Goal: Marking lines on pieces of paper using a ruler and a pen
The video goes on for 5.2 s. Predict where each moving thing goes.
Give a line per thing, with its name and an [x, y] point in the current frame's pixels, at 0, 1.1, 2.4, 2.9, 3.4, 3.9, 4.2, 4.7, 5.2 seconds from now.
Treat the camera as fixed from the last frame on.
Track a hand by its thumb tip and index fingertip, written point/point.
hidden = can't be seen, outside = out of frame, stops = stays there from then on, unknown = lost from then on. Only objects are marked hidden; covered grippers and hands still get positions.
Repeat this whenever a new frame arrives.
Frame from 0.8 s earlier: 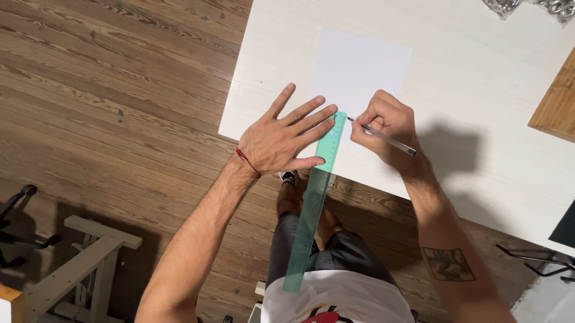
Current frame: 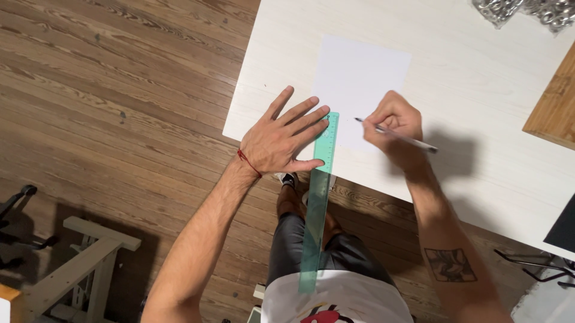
green plastic ruler: [318, 201] [405, 153] stops
clear ballpoint pen: [396, 135] [440, 178] [432, 180] [431, 179] [463, 191] [371, 128] stops
left hand: [330, 165]/[330, 124] [317, 144]/[312, 134] [319, 137]/[310, 130] [318, 137]/[310, 131] [324, 136]/[309, 135] [325, 136]/[311, 129] stops
right hand: [363, 122]/[376, 121] [431, 176]/[435, 153] [431, 167]/[435, 155] [430, 168]/[435, 155] [461, 176]/[462, 164] [337, 125]/[345, 119] [340, 120]/[348, 120] stops

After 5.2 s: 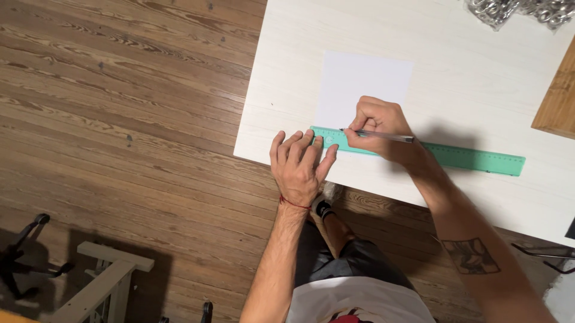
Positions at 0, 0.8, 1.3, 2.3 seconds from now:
clear ballpoint pen: [377, 135] [410, 138] [411, 138] [424, 120]
right hand: [347, 130]/[356, 128] [378, 135]/[385, 134] [382, 135]/[388, 133] [387, 118]/[392, 113]

